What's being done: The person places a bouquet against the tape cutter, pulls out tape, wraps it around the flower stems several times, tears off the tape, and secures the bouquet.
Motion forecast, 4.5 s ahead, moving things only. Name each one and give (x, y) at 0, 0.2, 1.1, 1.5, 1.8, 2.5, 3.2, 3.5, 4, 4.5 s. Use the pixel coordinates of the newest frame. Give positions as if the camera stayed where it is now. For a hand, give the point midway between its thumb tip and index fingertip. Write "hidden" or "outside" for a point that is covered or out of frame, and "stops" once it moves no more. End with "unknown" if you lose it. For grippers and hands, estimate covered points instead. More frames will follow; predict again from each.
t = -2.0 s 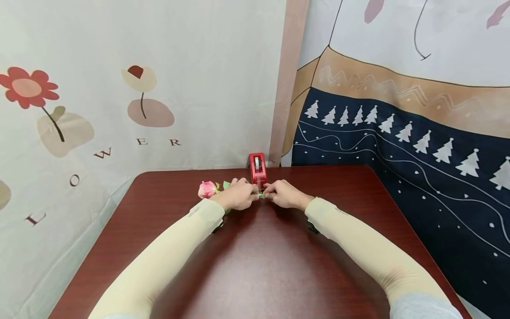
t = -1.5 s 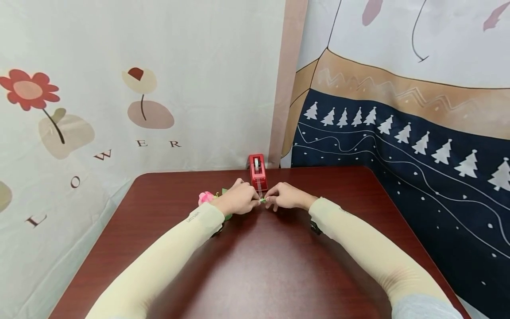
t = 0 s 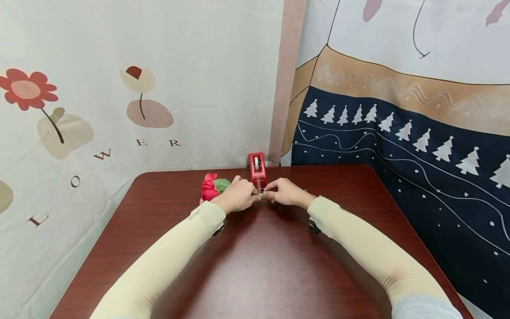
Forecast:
right hand: (257, 196) (257, 194) (257, 194) (257, 194) (256, 193) (250, 183) (251, 184) (252, 188) (258, 185) (258, 202)

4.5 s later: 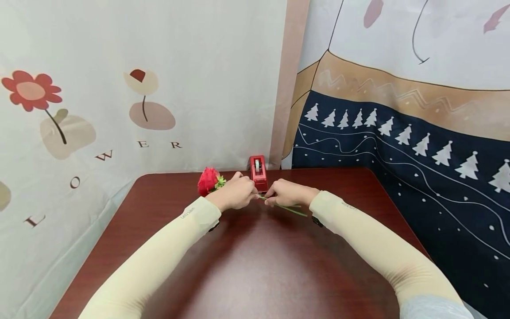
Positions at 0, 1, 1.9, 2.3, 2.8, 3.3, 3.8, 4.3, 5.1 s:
bouquet of red and pink roses: (225, 185) (243, 161) (246, 160) stops
left hand: (250, 199) (256, 191) (252, 181) stops
right hand: (259, 204) (258, 186) (261, 192) (262, 192) (261, 189) (261, 192) stops

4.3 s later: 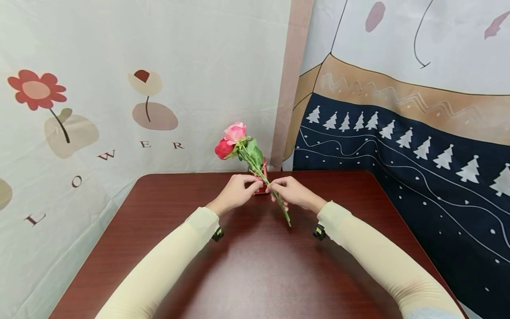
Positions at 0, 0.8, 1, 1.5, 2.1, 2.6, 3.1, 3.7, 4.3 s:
bouquet of red and pink roses: (251, 161) (251, 162) (251, 162) (251, 161) (251, 162) (251, 163) (247, 163) (204, 176) (192, 187)
left hand: (255, 185) (254, 184) (254, 185) (254, 186) (254, 185) (252, 186) (247, 182) (197, 197) (183, 204)
right hand: (262, 192) (259, 194) (259, 194) (260, 194) (258, 194) (254, 196) (250, 192) (276, 195) (276, 198)

